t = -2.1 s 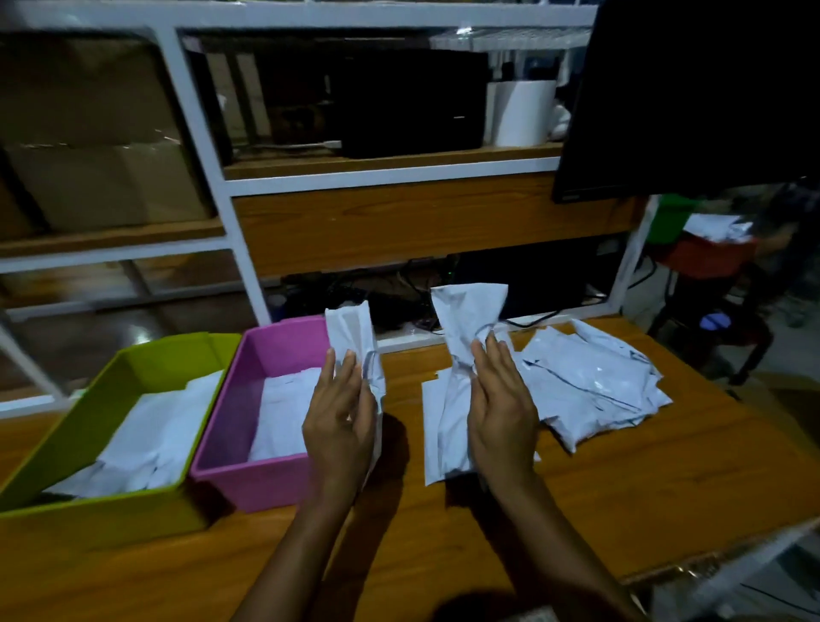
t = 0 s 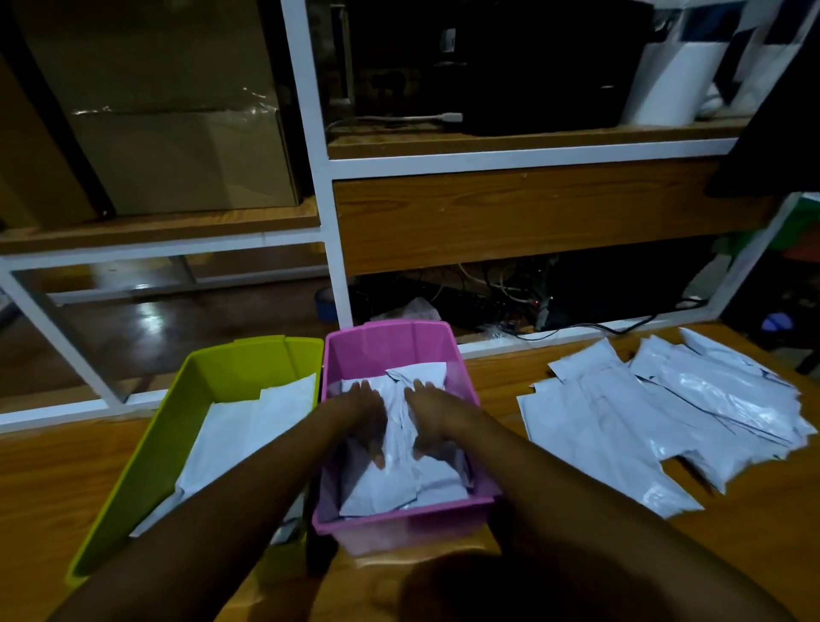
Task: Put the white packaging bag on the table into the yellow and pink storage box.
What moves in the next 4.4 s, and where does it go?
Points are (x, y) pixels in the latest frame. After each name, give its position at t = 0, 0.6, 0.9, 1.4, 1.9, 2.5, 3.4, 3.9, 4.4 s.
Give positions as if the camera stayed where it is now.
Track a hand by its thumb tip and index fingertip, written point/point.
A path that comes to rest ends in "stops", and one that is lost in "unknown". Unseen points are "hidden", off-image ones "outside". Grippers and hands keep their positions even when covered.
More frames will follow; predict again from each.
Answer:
white packaging bag: (374, 455) (369, 435) stops
white packaging bag: (433, 442) (427, 425) stops
white packaging bag: (536, 423) (536, 423) (536, 423) (536, 423) (526, 437) (509, 438) (596, 475) (440, 617) (164, 483)
white packaging bag: (612, 391) (612, 391) (612, 391) (612, 391) (622, 399) (611, 395) (724, 442) (611, 553) (290, 440)
left hand: (368, 436)/(368, 411) (615, 543)/(579, 456) (683, 599)/(634, 511) (594, 451)/(571, 419) (545, 422)/(531, 396) (536, 419)/(522, 408) (638, 471)/(614, 419) (480, 620)/(453, 534) (180, 459)/(180, 408)
right hand: (417, 455)/(407, 386) (686, 551)/(721, 454) outside (710, 452)/(709, 412) (622, 400)/(617, 375) (625, 402)/(603, 372) (754, 476)/(753, 433) (640, 607)/(632, 533) (299, 458)/(298, 413)

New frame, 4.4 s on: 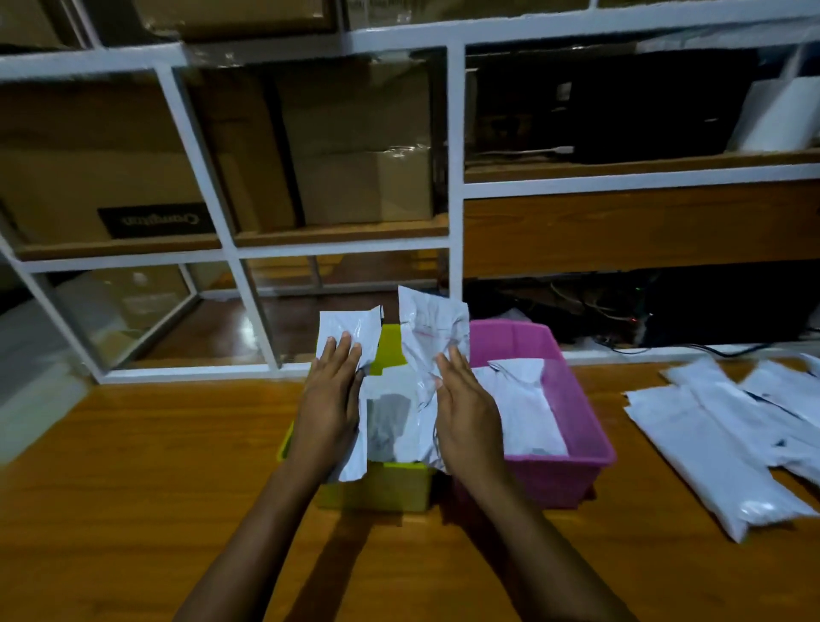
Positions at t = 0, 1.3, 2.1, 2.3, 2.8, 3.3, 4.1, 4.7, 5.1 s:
white packaging bag: (346, 391) (354, 428) (339, 411) stops
white packaging bag: (432, 372) (400, 420) (393, 396) stops
white packaging bag: (711, 455) (711, 455) (711, 455) (711, 455) (711, 455) (711, 455) (702, 459) (705, 432) (710, 360)
white packaging bag: (784, 395) (784, 395) (784, 395) (784, 395) (784, 395) (784, 395) outside (797, 406) (780, 359)
left hand: (361, 373)/(358, 344) (355, 419)/(355, 385) (370, 363)/(350, 318) (412, 402)/(385, 347) (653, 601)/(612, 507) (722, 461)/(692, 413) (725, 423)/(672, 396) (704, 388)/(680, 369) (715, 326)/(705, 298)
right hand: (440, 383)/(438, 354) (401, 445)/(396, 380) (389, 384)/(410, 328) (451, 418)/(481, 357) outside/(774, 552) (800, 491)/outside outside/(805, 378) outside/(801, 386) (808, 340)/(801, 317)

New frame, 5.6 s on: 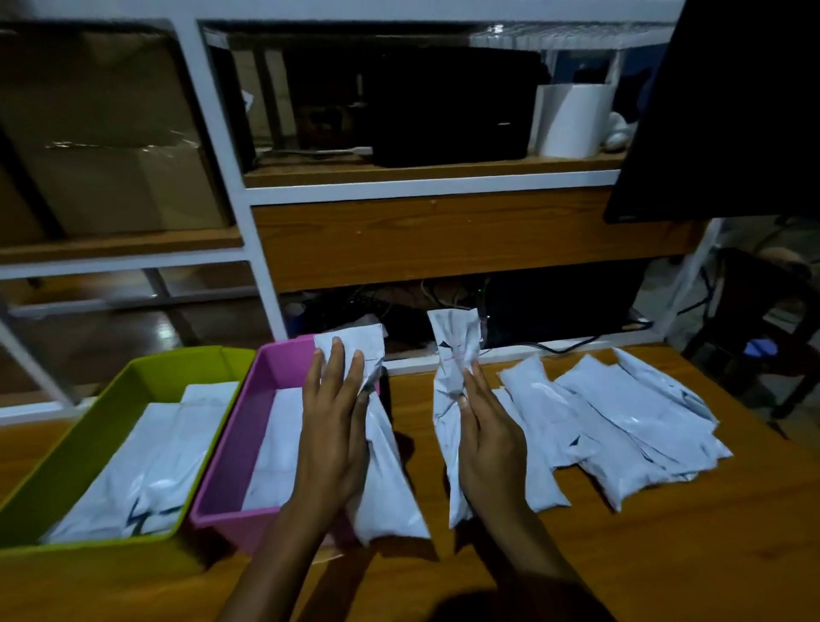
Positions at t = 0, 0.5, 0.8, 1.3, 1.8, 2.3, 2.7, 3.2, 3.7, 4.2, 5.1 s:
white packaging bag: (365, 436) (269, 452) (283, 432) (286, 454) (295, 455) (280, 450) (281, 436) stops
white packaging bag: (455, 410) (359, 406) (330, 402) (348, 440) (349, 448) (335, 440) (340, 434) stops
white packaging bag: (532, 462) (532, 462) (532, 462) (532, 462) (532, 462) (532, 462) (532, 462) (532, 462) (532, 462) (504, 444) (479, 399)
white packaging bag: (547, 410) (547, 410) (547, 410) (547, 410) (547, 410) (547, 410) (547, 410) (547, 410) (547, 410) (538, 410) (537, 393)
left hand: (363, 390)/(360, 349) (275, 402)/(275, 372) (287, 397)/(287, 390) (292, 460)/(306, 405) (293, 459)/(299, 404) (288, 439)/(284, 378) (355, 452)/(317, 375) (492, 551)/(457, 470) (501, 439)/(480, 404) (531, 426)/(490, 400) (479, 386)/(471, 354)
right hand: (463, 402)/(465, 367) (360, 394)/(360, 366) (332, 383)/(328, 368) (328, 453)/(333, 389) (329, 470)/(334, 408) (315, 445)/(334, 385) (389, 484)/(420, 403) (583, 567)/(604, 493) (568, 441)/(578, 406) (531, 399)/(537, 370) (547, 377)/(544, 356)

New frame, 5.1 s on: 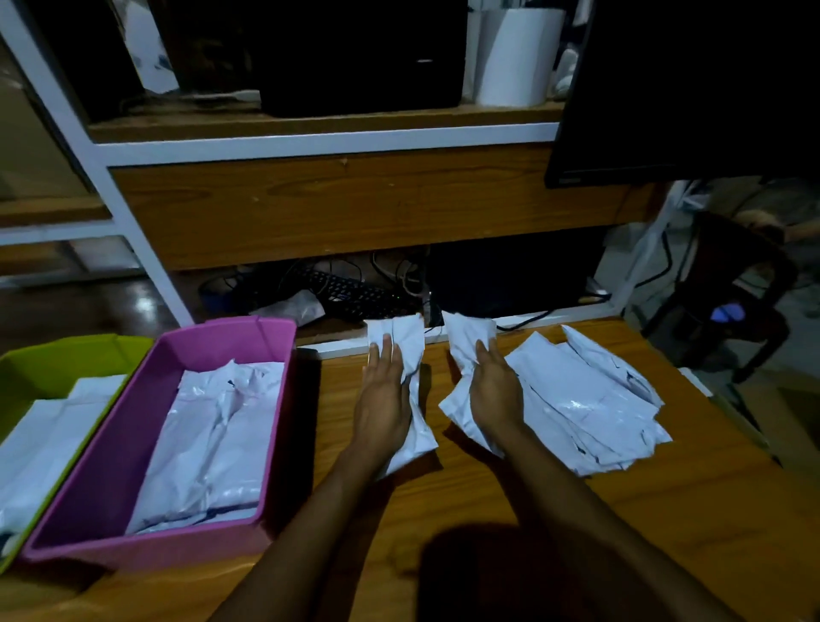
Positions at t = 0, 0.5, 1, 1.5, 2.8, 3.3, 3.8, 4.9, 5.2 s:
white packaging bag: (401, 391) (322, 476) outside outside (26, 455) (5, 450) stops
white packaging bag: (470, 382) (436, 475) outside outside (65, 438) stops
left hand: (401, 378)/(394, 341) (322, 465)/(318, 396) outside outside (28, 479)/(48, 417) outside outside/(134, 529) (523, 399)/(505, 382) (561, 405)/(511, 389)
right hand: (480, 366)/(480, 341) (454, 463)/(469, 417) outside outside (55, 437)/(87, 386) outside/(3, 354) outside/(253, 581) (582, 400)/(594, 367) (565, 387)/(566, 358)

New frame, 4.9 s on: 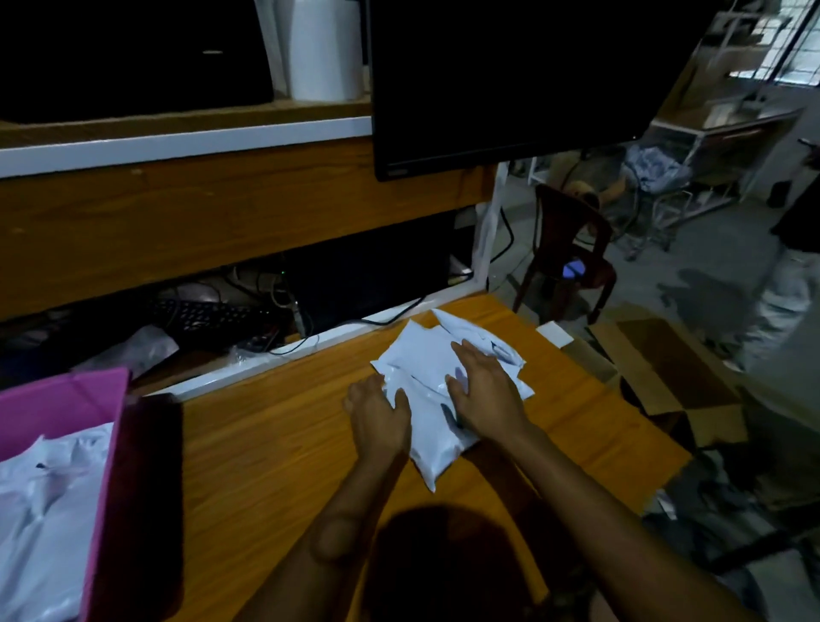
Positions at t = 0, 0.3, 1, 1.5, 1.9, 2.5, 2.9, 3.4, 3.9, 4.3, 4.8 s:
white packaging bag: (423, 430) (422, 431) (392, 410) (325, 403) (261, 490) outside outside (18, 538) (31, 544) outside outside
white packaging bag: (436, 365) (438, 371) (433, 366) (398, 360) (361, 431) outside outside (64, 517) (92, 518) (53, 533) (63, 510)
left hand: (400, 388)/(382, 375) (438, 383)/(393, 380) (400, 390)/(379, 366) (334, 384)/(307, 347) (266, 476)/(233, 422) outside outside (19, 514)/outside (40, 592)/(16, 474) outside outside
right hand: (448, 375)/(454, 341) (439, 365)/(436, 337) (446, 365)/(428, 341) (404, 365)/(407, 331) (356, 435)/(365, 387) outside outside (39, 530)/(66, 491) (88, 570)/(65, 473) (67, 553)/(35, 460) outside/(58, 504)

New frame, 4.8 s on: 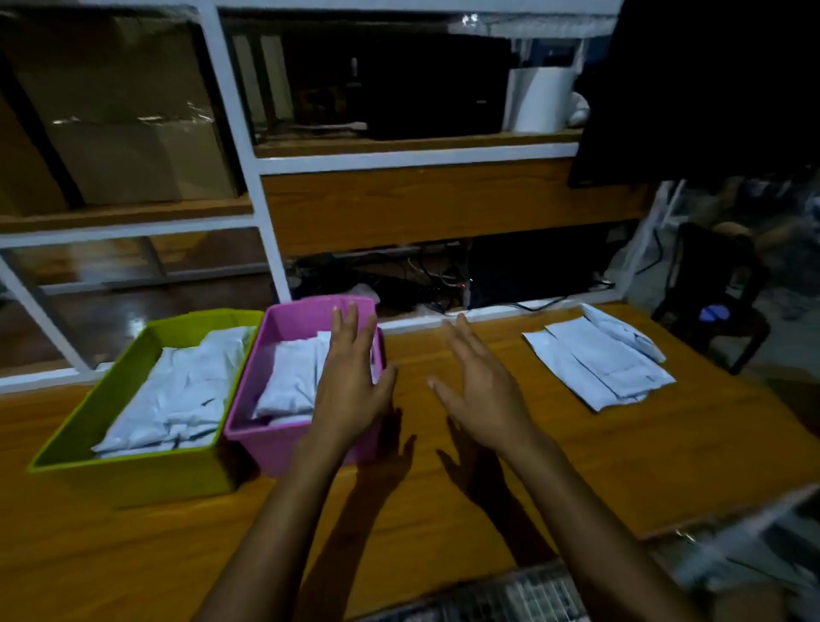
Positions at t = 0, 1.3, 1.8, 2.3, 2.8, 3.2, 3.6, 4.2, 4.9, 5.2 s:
white packaging bag: (568, 372) (574, 381) (543, 391) (535, 387) (511, 350) (454, 396) (338, 440) (159, 385) (185, 404) (188, 408)
white packaging bag: (609, 357) (603, 364) (586, 369) (575, 373) (566, 351) (532, 390) (431, 421) (214, 358) (224, 385) (230, 390)
left hand: (397, 360)/(371, 310) (592, 364)/(575, 338) (553, 363)/(537, 353) (548, 362)/(540, 347) (511, 333)/(511, 306) (456, 384)/(453, 347) (335, 435)/(330, 388) (139, 364)/(146, 342) (184, 377)/(178, 353) (188, 382)/(176, 360)
right hand: (428, 376)/(444, 312) (615, 356)/(615, 345) (579, 353)/(581, 342) (578, 371)/(572, 344) (573, 341)/(573, 320) (537, 384)/(539, 356) (437, 418)/(433, 381) (205, 347)/(212, 323) (188, 357)/(209, 324) (194, 369)/(216, 337)

